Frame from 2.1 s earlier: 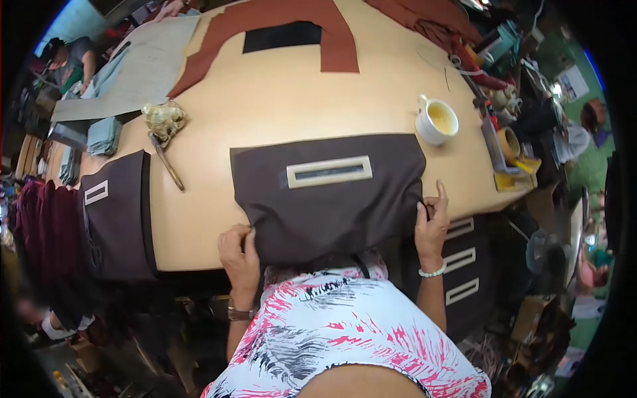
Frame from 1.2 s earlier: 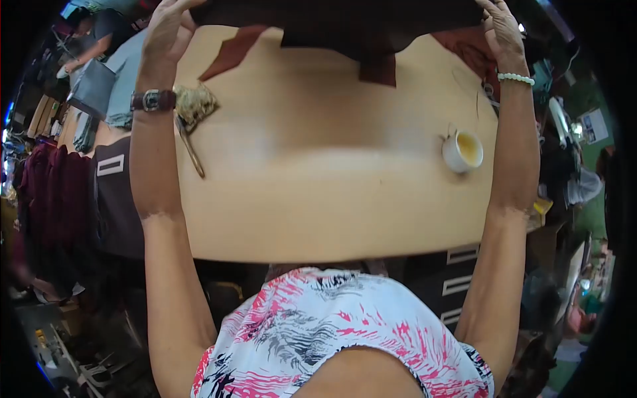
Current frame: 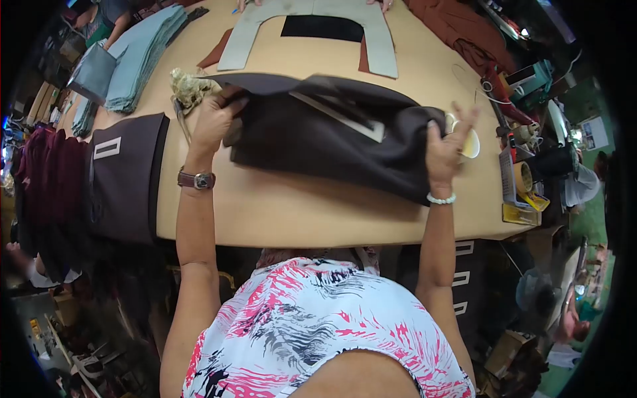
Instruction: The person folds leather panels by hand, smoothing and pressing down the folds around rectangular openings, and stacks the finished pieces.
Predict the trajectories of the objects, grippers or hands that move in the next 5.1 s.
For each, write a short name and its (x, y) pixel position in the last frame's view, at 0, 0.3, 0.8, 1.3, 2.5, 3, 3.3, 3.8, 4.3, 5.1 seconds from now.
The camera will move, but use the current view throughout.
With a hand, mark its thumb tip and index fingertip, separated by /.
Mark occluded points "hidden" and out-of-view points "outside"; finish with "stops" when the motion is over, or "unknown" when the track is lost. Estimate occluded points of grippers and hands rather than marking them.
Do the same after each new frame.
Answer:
dark brown leather panel with cream rectangular opening: (333, 141) (324, 160) (322, 126) (319, 148) (344, 191) (352, 198) (348, 195) (349, 167) (336, 150) (328, 150)
left hand: (244, 102)/(252, 93) (247, 136)/(248, 122) (246, 76)/(250, 61) (225, 170)/(212, 148) (374, 100)/(366, 80) (379, 158)/(387, 116) (352, 149)/(344, 133) (347, 104)/(338, 101) (337, 93)/(335, 84) (250, 103)/(241, 93)
right hand: (432, 123)/(477, 105) (418, 150)/(449, 121) (412, 97)/(448, 83) (418, 181)/(456, 166) (434, 206)/(463, 194) (435, 193)/(468, 172) (430, 191)/(462, 169) (436, 141)/(468, 118) (413, 102)/(437, 79) (410, 99)/(432, 76)

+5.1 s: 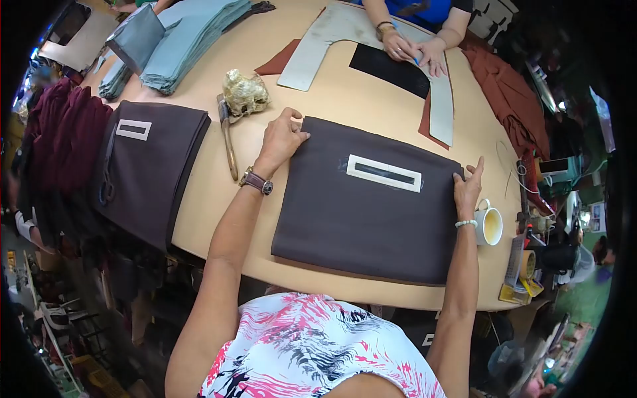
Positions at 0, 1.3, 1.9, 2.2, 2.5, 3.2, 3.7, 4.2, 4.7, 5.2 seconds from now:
dark brown leather panel with cream rectangular opening: (370, 207) (377, 210) (386, 229) (397, 232) (398, 223) (402, 189) (382, 224) (389, 219) (425, 253) (440, 350)
left hand: (306, 135)/(299, 120) (325, 139)/(323, 117) (309, 251)/(308, 225) (302, 264)/(311, 246) (292, 227)/(315, 219) (255, 207)/(277, 195) (292, 218)/(286, 201) (305, 193)/(301, 184) (355, 215)/(365, 197) (427, 334)/(440, 328)
right hand: (456, 175)/(483, 157) (460, 172)/(493, 164) (427, 291)/(450, 276) (440, 283)/(474, 273) (449, 254)/(471, 244) (469, 246)/(492, 231) (451, 257)/(481, 241) (453, 250)/(482, 225) (465, 287)/(490, 282) (467, 357)/(487, 349)

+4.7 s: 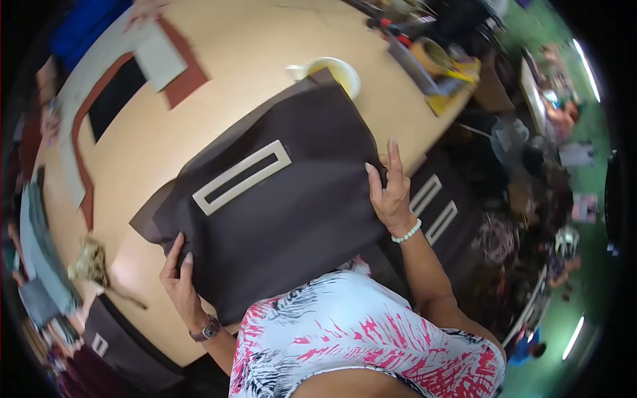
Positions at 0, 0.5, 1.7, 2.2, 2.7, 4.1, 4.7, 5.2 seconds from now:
dark brown leather panel with cream rectangular opening: (277, 204) (426, 225) (424, 217) (421, 220) stops
dark brown leather panel with cream rectangular opening: (124, 353) (124, 353) (124, 353) (124, 353) (124, 353) (126, 356) (127, 358) (130, 366)
left hand: (192, 256)/(183, 234) (389, 236)/(398, 214) (385, 236)/(387, 224) (392, 245)/(381, 232) (411, 250)/(408, 231) (121, 335)/(116, 332) (112, 356)/(115, 353) (113, 375)/(108, 367)
right hand: (370, 168)/(391, 137) (468, 185)/(480, 164) (454, 203)/(475, 203) (456, 207)/(474, 200) (461, 177)/(489, 174) (153, 332)/(124, 343) (112, 364)/(89, 366) (122, 360)/(91, 337)

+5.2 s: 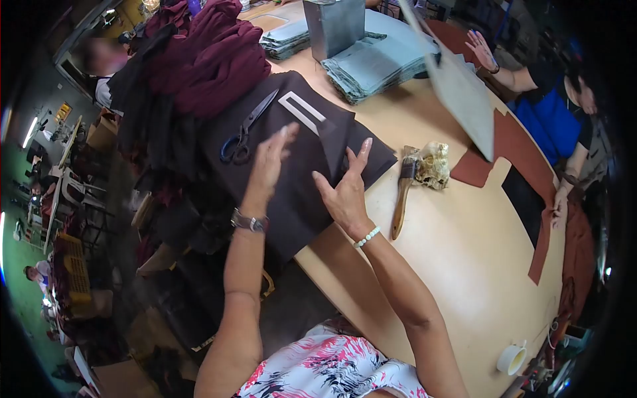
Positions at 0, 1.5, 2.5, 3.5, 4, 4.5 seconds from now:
dark brown leather panel with cream rectangular opening: (294, 169) (442, 347) (451, 350) (449, 348) (449, 347) (441, 344)
left hand: (286, 133)/(291, 124) (440, 333)/(461, 303) (434, 334)/(461, 305) unknown
right hand: (323, 173)/(373, 141) (474, 384)/(487, 393) (513, 358)/(520, 359) (511, 395)/(533, 395) (466, 371)/(484, 351) (464, 365)/(480, 352)

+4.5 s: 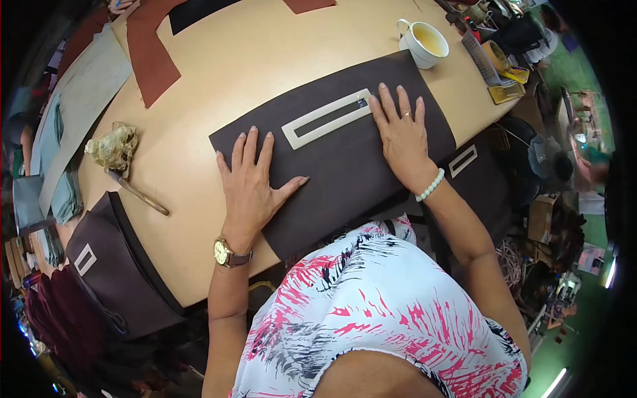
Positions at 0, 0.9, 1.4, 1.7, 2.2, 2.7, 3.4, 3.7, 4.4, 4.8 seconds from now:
dark brown leather panel with cream rectangular opening: (333, 154) (332, 155) (332, 160) (332, 156) (334, 159) (336, 160) (352, 151) (333, 165) outside (246, 34)
right hand: (387, 124)/(375, 96) (355, 131)/(336, 99) (312, 150)/(292, 118) (332, 154)/(296, 129) (385, 118)/(366, 87) (327, 152)/(308, 123) (435, 137)/(457, 114) (433, 137)/(447, 103) unknown

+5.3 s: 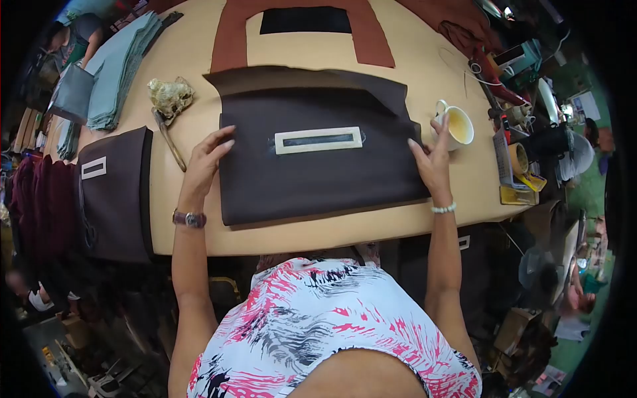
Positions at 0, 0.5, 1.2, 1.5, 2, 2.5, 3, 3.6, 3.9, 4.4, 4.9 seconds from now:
dark brown leather panel with cream rectangular opening: (320, 157) (316, 151) (310, 143) (315, 129) (328, 132) (326, 138) (320, 146) (320, 141) (318, 137) stops
left hand: (232, 146)/(234, 131) (236, 129)/(240, 115) (242, 126)/(244, 108) (239, 123)/(238, 102) (371, 43)/(372, 37) (356, 103)/(368, 92) (352, 117)/(367, 109) (377, 83)/(373, 75) (315, 82)/(299, 71) (312, 76)/(313, 72) (325, 66)/(306, 79)
right hand: (414, 141)/(446, 114) (414, 124)/(446, 99) (389, 116)/(438, 82) (402, 85)/(451, 62) (398, 86)/(445, 67) (414, 98)/(455, 69) (434, 156)/(482, 133) (396, 89)/(428, 59) (392, 85)/(417, 63) (400, 93)/(430, 70) (397, 82)/(421, 64)

